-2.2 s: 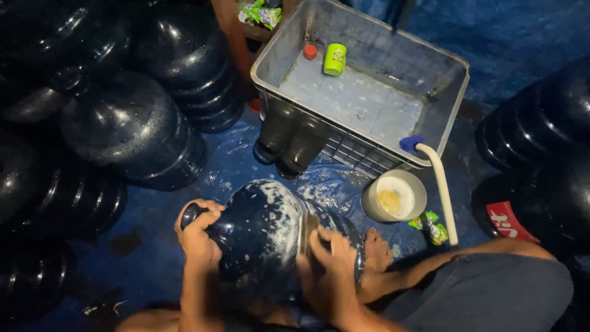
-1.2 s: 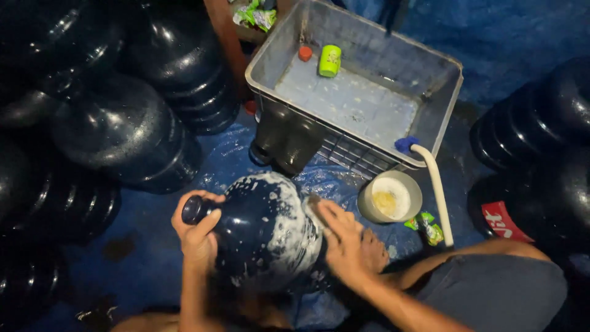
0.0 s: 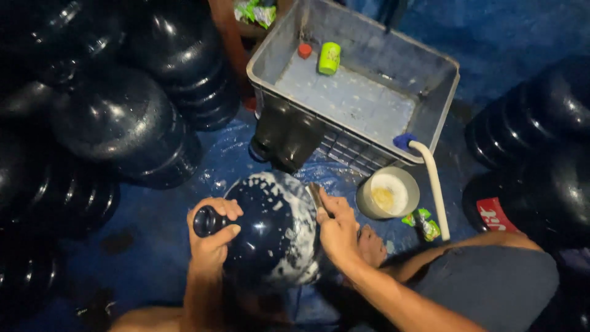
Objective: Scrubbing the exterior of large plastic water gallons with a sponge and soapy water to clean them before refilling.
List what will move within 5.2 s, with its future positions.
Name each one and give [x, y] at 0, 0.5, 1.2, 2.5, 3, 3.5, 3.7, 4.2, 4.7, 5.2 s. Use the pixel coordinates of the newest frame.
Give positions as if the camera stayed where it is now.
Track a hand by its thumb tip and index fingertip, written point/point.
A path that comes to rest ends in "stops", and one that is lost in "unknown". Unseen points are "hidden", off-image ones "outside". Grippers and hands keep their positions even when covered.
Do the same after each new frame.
soapy dark blue water jug: [275, 231] [274, 235] [271, 233] [272, 230] [262, 231] [258, 233] [272, 229] [258, 243] [264, 249] [261, 239]
wooden scrub brush: [317, 198] [306, 185] [319, 206] [366, 188] hidden hidden hidden [278, 199] [286, 189] [307, 203]
left hand: [243, 227]/[222, 215] [238, 232]/[219, 217] [218, 228]/[207, 210] [205, 217]/[191, 202] [211, 230]/[199, 215] [203, 235]/[197, 215] [202, 213]/[186, 202] [194, 216]/[177, 214] [208, 222]/[195, 216] [200, 218]/[187, 218]
right hand: [320, 213]/[320, 195] [312, 192]/[306, 180] [329, 225]/[316, 200] [377, 199]/[369, 183] unknown

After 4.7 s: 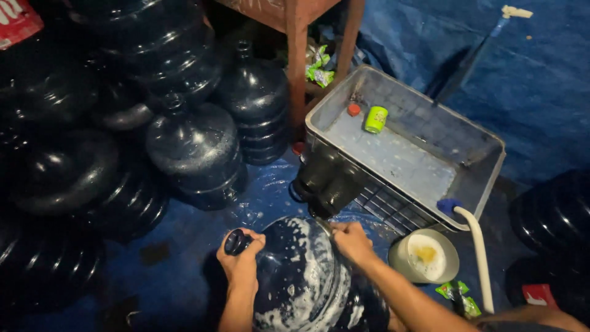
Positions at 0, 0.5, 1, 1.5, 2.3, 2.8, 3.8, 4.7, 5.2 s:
soapy dark blue water jug: [304, 279] [301, 270] [304, 257] [295, 249] [292, 247] [293, 245] [291, 247] [288, 250] [297, 263]
wooden scrub brush: [327, 227] [345, 244] [351, 250] [347, 251] [348, 250] [348, 250] [346, 251] [341, 255] [337, 241]
left hand: [258, 243]/[248, 236] [251, 239]/[240, 237] [257, 230]/[247, 225] [252, 232]/[242, 228] [252, 232]/[240, 227] [250, 232]/[238, 228] [249, 232]/[236, 228] [245, 237]/[234, 234] [238, 235]/[238, 233]
right hand: [337, 236]/[333, 236] [347, 258]/[347, 248] [350, 266]/[353, 253] [348, 265]/[351, 254] [348, 264]/[354, 252] [349, 260]/[351, 256] [345, 265]/[352, 252] [340, 269]/[344, 256] [348, 261]/[341, 236]

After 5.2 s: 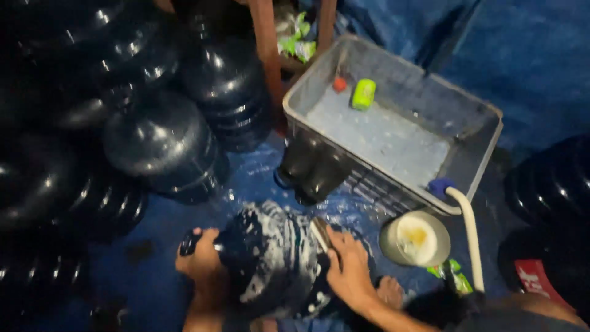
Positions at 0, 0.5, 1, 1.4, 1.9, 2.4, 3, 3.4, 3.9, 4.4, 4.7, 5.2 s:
soapy dark blue water jug: [279, 260] [282, 261] [285, 266] [285, 261] [278, 261] [280, 261] [283, 255] [301, 267] [298, 275] [292, 259] [288, 253] [287, 253]
wooden scrub brush: [321, 235] [322, 231] [325, 232] [327, 263] [323, 249] [317, 249] [364, 216] [410, 241] [408, 241] [334, 223] [331, 265] [327, 249]
left hand: [214, 236]/[214, 234] [213, 229]/[203, 225] [221, 229]/[210, 222] [214, 229]/[203, 225] [208, 229]/[198, 226] [212, 231]/[194, 232] [203, 230]/[185, 236] [219, 228]/[208, 229] [249, 253]/[234, 234] [234, 238]/[216, 229] [221, 233]/[204, 230] [212, 236]/[200, 228]
right hand: [333, 256]/[325, 230] [336, 254]/[320, 222] [340, 247]/[325, 224] [317, 288]/[329, 256] [322, 273]/[323, 246] [333, 264]/[312, 243] [370, 235]/[369, 205] [406, 235]/[418, 241] [406, 232]/[413, 228] [348, 231]/[342, 214] [322, 288]/[330, 262] [326, 268]/[325, 250]

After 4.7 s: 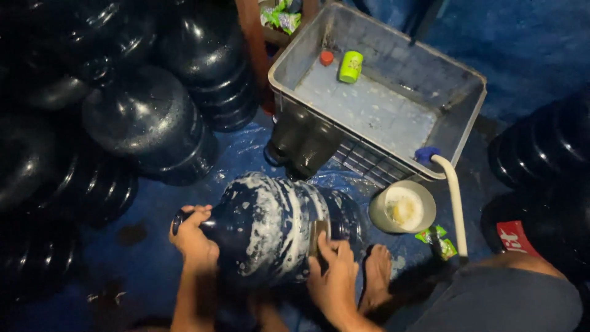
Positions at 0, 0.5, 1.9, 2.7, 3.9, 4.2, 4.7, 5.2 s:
soapy dark blue water jug: [277, 229] [276, 229] [276, 241] [276, 245] [278, 246] [279, 254] [279, 252] [267, 245]
wooden scrub brush: [319, 238] [315, 222] [317, 206] [306, 204] [311, 221] [314, 211] [312, 216] [318, 214]
left hand: [208, 212]/[191, 210] [199, 216]/[187, 209] [215, 225]/[199, 209] [218, 227]/[203, 209] [216, 223]/[206, 208] [228, 234]/[220, 215] [224, 231]/[215, 214] [207, 225]/[195, 212]
right hand: [311, 260]/[318, 235] [314, 240]/[313, 223] [322, 214]/[311, 197] [318, 213]/[307, 196] [307, 245]/[309, 219] [318, 216]/[314, 203] [315, 228]/[314, 209] [331, 232]/[316, 208]

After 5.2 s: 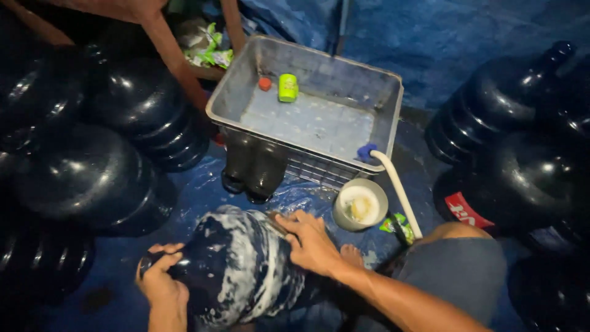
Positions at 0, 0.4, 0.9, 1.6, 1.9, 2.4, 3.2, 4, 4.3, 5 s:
soapy dark blue water jug: [240, 267] [249, 262] [252, 250] [239, 249] [242, 250] [242, 251] [238, 249] [235, 260] [238, 251] [229, 257]
wooden scrub brush: [279, 225] [357, 202] [360, 202] [283, 231] [284, 239] [283, 230] [288, 219] [287, 219] [291, 237] [272, 218]
left hand: [174, 261]/[159, 251] [162, 262]/[148, 260] [184, 245]/[170, 235] [165, 253]/[156, 248] [164, 252]/[154, 247] [166, 253]/[156, 247] [179, 241]/[168, 240] [185, 256]/[172, 252] [169, 259]/[162, 258] [160, 259]/[152, 259]
right hand: [295, 240]/[277, 220] [360, 208]/[364, 207] [366, 205]/[371, 208] [283, 248]/[281, 224] [283, 261]/[282, 237] [283, 246]/[283, 226] [290, 230]/[290, 216] [291, 232]/[293, 217] [291, 260]/[295, 237] [281, 233]/[272, 214]

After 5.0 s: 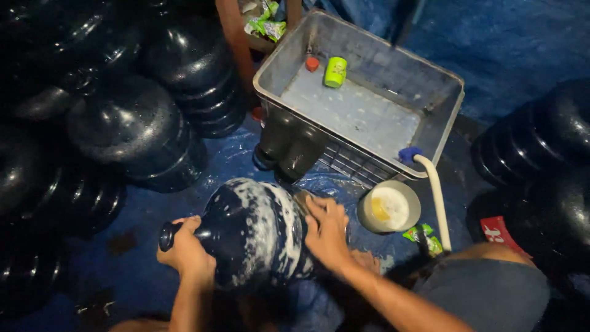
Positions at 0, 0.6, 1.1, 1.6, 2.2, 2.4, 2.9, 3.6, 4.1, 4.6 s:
soapy dark blue water jug: [256, 233] [259, 233] [263, 236] [266, 243] [273, 246] [268, 247] [254, 239] [254, 234] stops
wooden scrub brush: [304, 204] [300, 216] [312, 202] [299, 205] [314, 202] [310, 205] [309, 215] stops
left hand: [191, 222]/[185, 221] [187, 225]/[179, 222] [190, 230]/[183, 222] [202, 231]/[193, 219] [203, 232]/[192, 220] [204, 231]/[195, 220] [203, 230]/[197, 220] [201, 227]/[197, 218] stops
right hand: [310, 220]/[305, 199] [309, 234]/[297, 210] [324, 213]/[309, 192] [310, 218]/[293, 196] [321, 207]/[312, 196] [315, 213]/[310, 201] [313, 231]/[313, 213] stops

